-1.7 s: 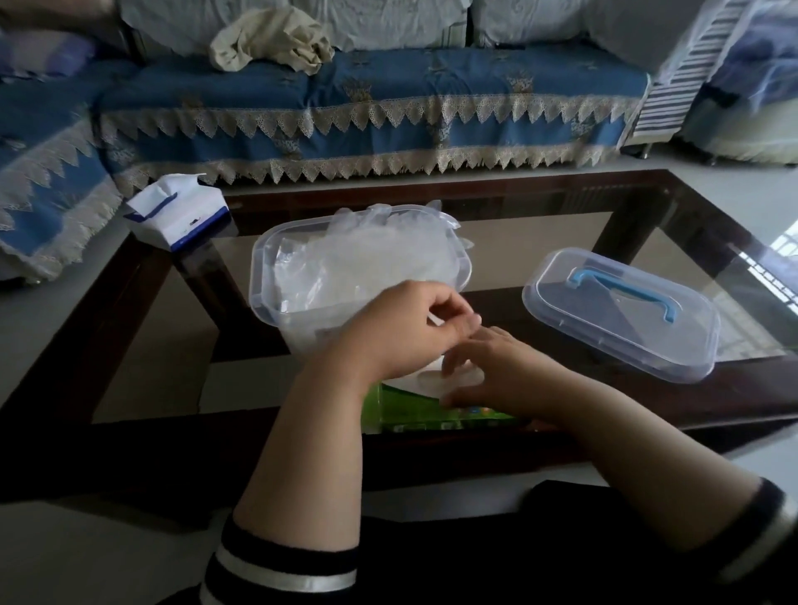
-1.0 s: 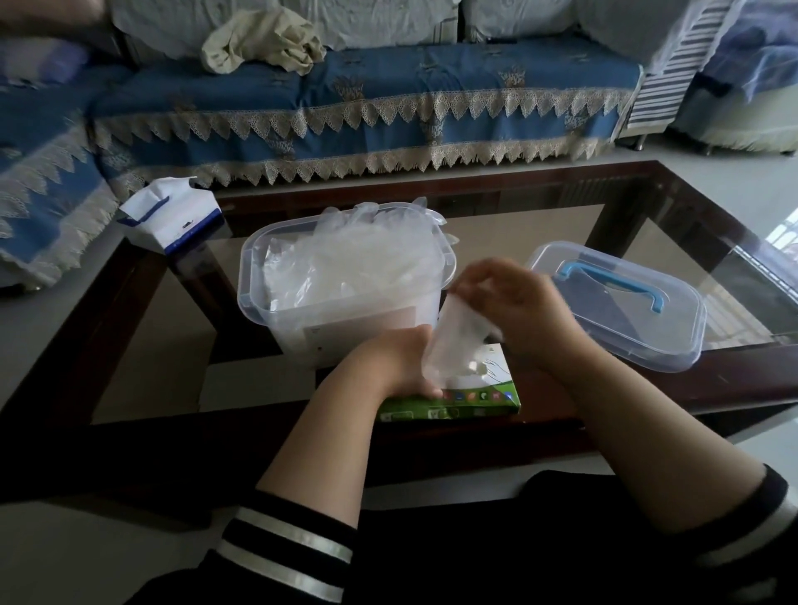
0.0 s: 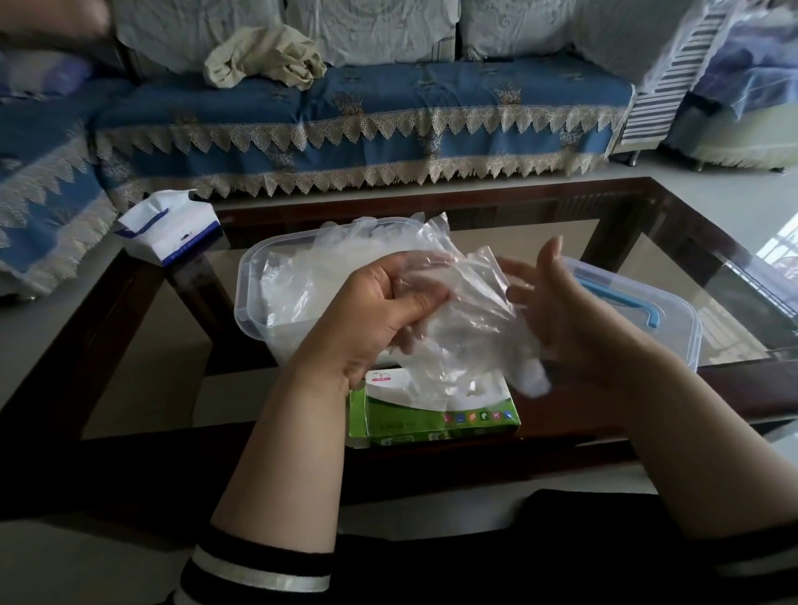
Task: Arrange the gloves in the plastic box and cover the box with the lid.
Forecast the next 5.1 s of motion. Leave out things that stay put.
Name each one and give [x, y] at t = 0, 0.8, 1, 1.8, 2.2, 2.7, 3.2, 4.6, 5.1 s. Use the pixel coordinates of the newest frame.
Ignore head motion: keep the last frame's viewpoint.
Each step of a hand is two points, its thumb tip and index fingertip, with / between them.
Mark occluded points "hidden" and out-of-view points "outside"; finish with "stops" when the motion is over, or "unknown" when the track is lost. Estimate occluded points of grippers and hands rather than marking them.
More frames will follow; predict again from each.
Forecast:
clear plastic glove: [471, 322] [342, 225] [174, 218] [217, 202] [312, 210] [327, 261] hidden hidden hidden
clear plastic glove: hidden hidden hidden hidden hidden hidden hidden [532, 309] [481, 324]
left hand: [451, 296]/[454, 264] [198, 194]/[232, 189] [70, 216]/[93, 188] [170, 161]/[204, 124] [266, 230]/[241, 199] [279, 263]/[253, 230] [289, 224]/[287, 215] [447, 416]/[433, 340] [441, 256]/[430, 223]
right hand: [540, 257]/[466, 276] [405, 169]/[394, 185] [360, 209]/[360, 223] [271, 148]/[229, 190] [346, 217]/[363, 177] [355, 264]/[361, 199] [374, 199]/[385, 186] [567, 199]/[554, 213] [444, 263]/[451, 223]

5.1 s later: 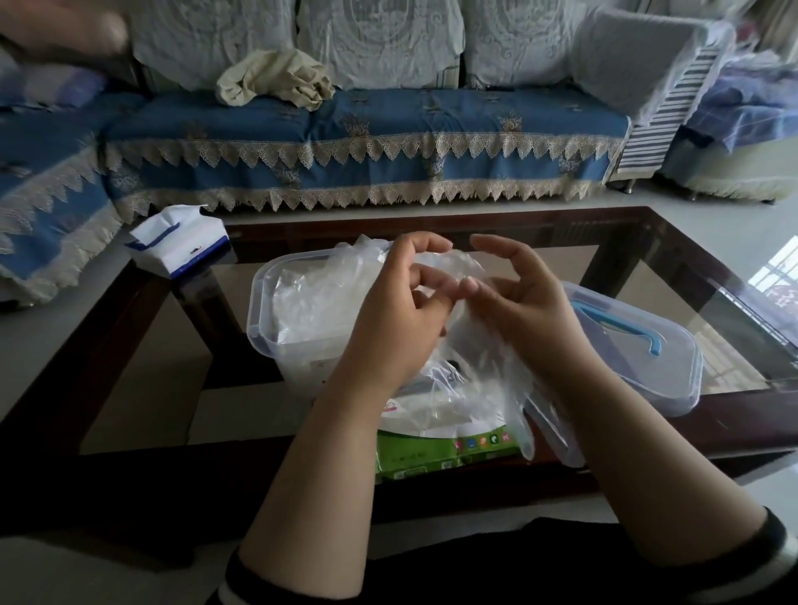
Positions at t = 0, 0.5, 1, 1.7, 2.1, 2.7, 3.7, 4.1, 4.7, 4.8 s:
green and white glove carton: [443, 434] [443, 434] [443, 434] [426, 430] [446, 419] [422, 430] [422, 430] [422, 430] [422, 430] [429, 435]
clear plastic glove: [493, 349] [369, 288] [365, 298] hidden hidden hidden hidden hidden hidden hidden
clear plastic glove: [439, 393] [439, 393] [439, 393] [434, 359] [449, 356] [511, 331] [392, 282] [375, 294] hidden hidden
clear plastic glove: hidden hidden hidden hidden hidden [458, 394] [458, 394] [458, 394] [448, 399] [434, 400]
left hand: [455, 282]/[445, 250] [298, 267]/[311, 246] [346, 309]/[306, 276] [465, 396]/[441, 330] [451, 417]/[439, 389] [461, 277]/[452, 262] [306, 256]/[332, 238] [340, 287]/[306, 271] [449, 373]/[443, 369] [457, 410]/[442, 380]
right hand: [459, 289]/[464, 250] [390, 234]/[388, 200] [426, 243]/[437, 244] [438, 358]/[442, 359] [463, 313]/[463, 315] [501, 288]/[490, 269] [457, 251]/[470, 235] [431, 260]/[445, 242] [434, 420]/[429, 398] [434, 409]/[433, 406]

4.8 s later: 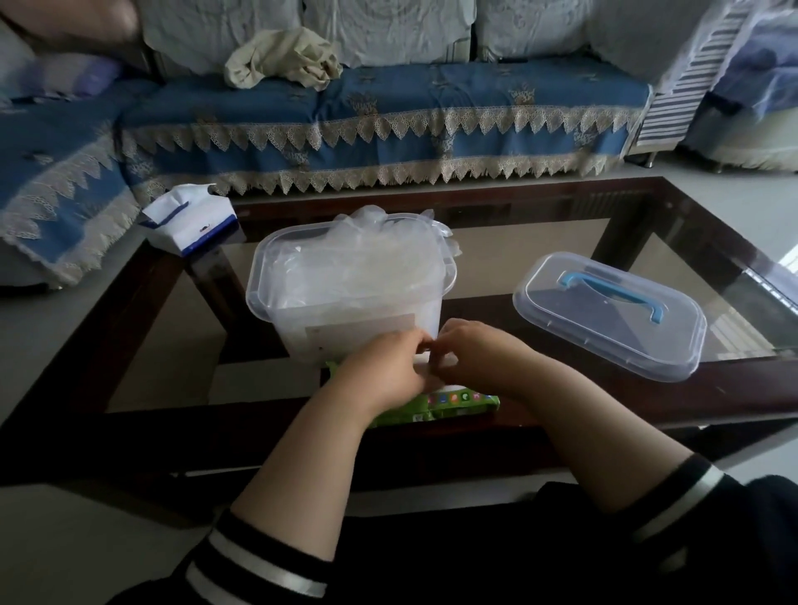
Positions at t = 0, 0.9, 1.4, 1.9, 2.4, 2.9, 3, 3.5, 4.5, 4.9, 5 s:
green and white glove carton: [426, 399] [420, 390] [420, 390] [420, 390] [420, 390] [410, 404] [419, 405] [404, 406] [418, 390] stops
clear plastic glove: [430, 365] [490, 335] [445, 268] [377, 251] hidden hidden hidden hidden hidden hidden hidden
clear plastic glove: hidden hidden hidden hidden hidden hidden [400, 378] [397, 375] [472, 270] [387, 246] [385, 249]
left hand: [450, 372]/[437, 344] [462, 275]/[437, 248] [406, 236]/[385, 221] [301, 237]/[321, 228] [351, 244]/[353, 259] [390, 381]/[395, 358] [406, 397]/[395, 354] [399, 408]/[385, 365] [442, 262]/[429, 230] [327, 218]/[316, 210] [314, 225]/[308, 221]
right hand: [429, 372]/[428, 370] [457, 269]/[460, 284] [466, 232]/[477, 213] [437, 210]/[440, 188] [377, 295]/[411, 320] [389, 367]/[398, 366] [402, 366]/[404, 369] [389, 379]/[395, 381] [463, 216]/[469, 210] [450, 230]/[479, 199] [454, 229]/[477, 206]

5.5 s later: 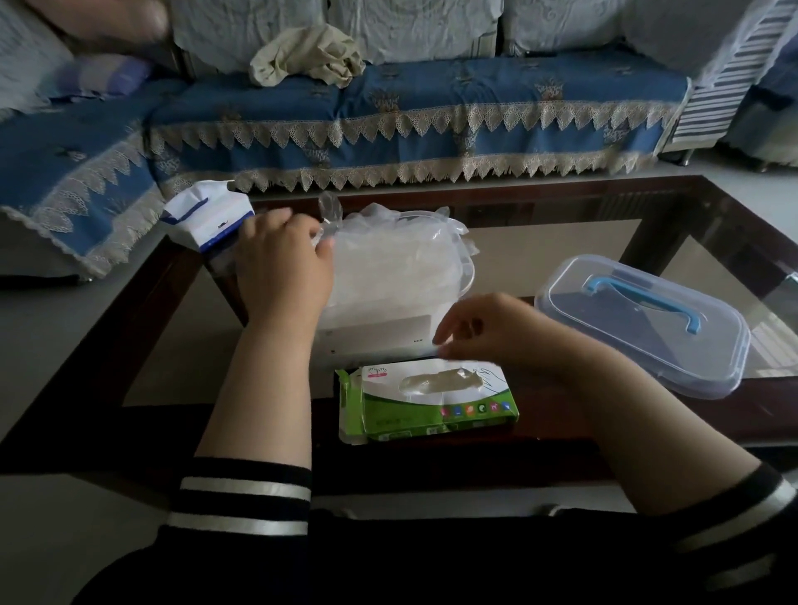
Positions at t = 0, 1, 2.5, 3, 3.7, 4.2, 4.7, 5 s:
green and white glove carton: [428, 400] [440, 398] [429, 399] [429, 399] [420, 415] [428, 410] [441, 400] [439, 406]
clear plastic glove: hidden [448, 358] [392, 254] [387, 263] hidden hidden hidden hidden
clear plastic glove: hidden hidden hidden hidden hidden [436, 376] [444, 368] [466, 316]
left hand: [326, 234]/[313, 228] [426, 407]/[420, 358] [309, 238]/[329, 207] [339, 256]/[328, 236] [444, 411]/[426, 345] [448, 415]/[431, 358] [440, 424]/[425, 363] [453, 422]/[439, 351]
right hand: [437, 346]/[435, 340] [454, 294]/[450, 307] [491, 215]/[512, 202] [430, 322]/[440, 324] [435, 377]/[422, 373] [434, 382]/[434, 366] [442, 333]/[443, 333] [495, 253]/[484, 264]

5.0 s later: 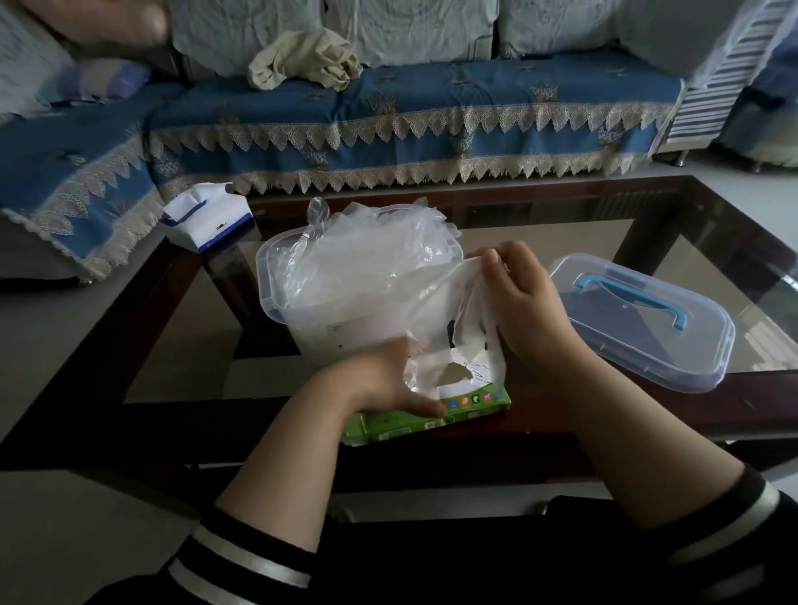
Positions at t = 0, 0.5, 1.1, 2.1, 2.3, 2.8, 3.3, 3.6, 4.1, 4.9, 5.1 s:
clear plastic glove: [455, 312] [470, 304] [409, 245] hidden hidden hidden hidden hidden hidden hidden hidden
clear plastic glove: hidden hidden hidden hidden hidden [437, 379] [469, 306] [446, 339] [426, 251] [366, 266] hidden
clear plastic glove: hidden hidden hidden hidden hidden hidden hidden hidden [420, 377] [397, 375] [396, 375]
left hand: [444, 415]/[432, 347] [413, 248]/[403, 219] [368, 236]/[394, 189] [450, 347]/[430, 350] [431, 441]/[423, 358] [430, 428]/[421, 354] [434, 324]/[432, 286] [440, 287]/[436, 276] [375, 230]/[391, 180] [332, 237]/[323, 200] [335, 207]/[333, 205]
right hand: [483, 250]/[472, 261] [477, 247]/[474, 271] [447, 259]/[447, 223] [423, 383]/[419, 363] [429, 388]/[420, 386] [428, 359]/[422, 357] [502, 247]/[488, 236] [459, 277]/[453, 264] [487, 243]/[496, 216] [395, 380]/[398, 336] [396, 383]/[397, 368]

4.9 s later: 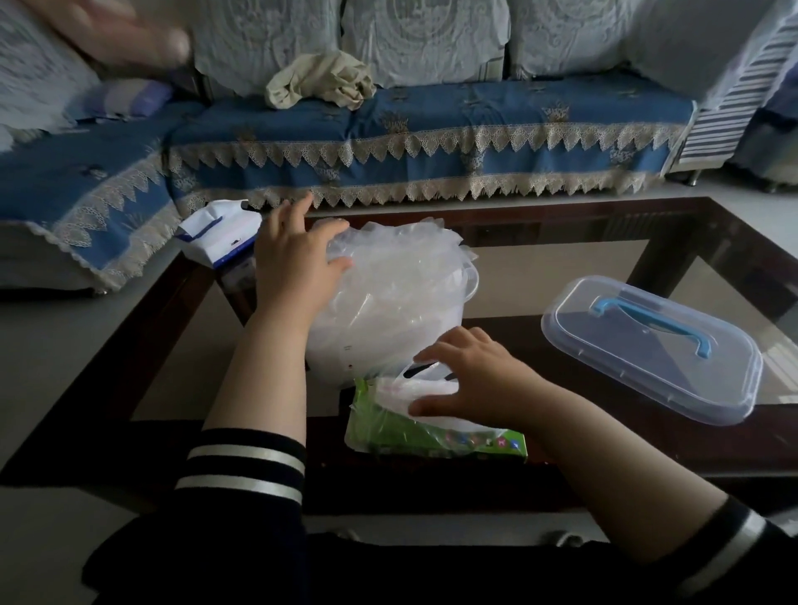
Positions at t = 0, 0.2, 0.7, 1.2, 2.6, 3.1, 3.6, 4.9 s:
green and white glove carton: [434, 422] [434, 422] [434, 422] [434, 422] [444, 429] [448, 427] stops
clear plastic glove: [411, 402] [410, 400] [439, 300] [417, 241] hidden hidden hidden hidden
clear plastic glove: hidden hidden hidden hidden hidden [469, 333] [494, 330] [393, 278]
left hand: [347, 257]/[339, 220] [352, 230]/[350, 227] [377, 219]/[401, 256] [374, 216]/[371, 204] [441, 450]/[436, 365] [474, 417]/[457, 350] [461, 291]/[479, 278] [358, 284]/[332, 258]
right hand: [410, 406]/[411, 359] [410, 408]/[411, 392] [462, 284]/[465, 271] [441, 255]/[466, 212] [439, 410]/[431, 409] [508, 295]/[495, 283] [523, 284]/[515, 261] [441, 398]/[437, 393]

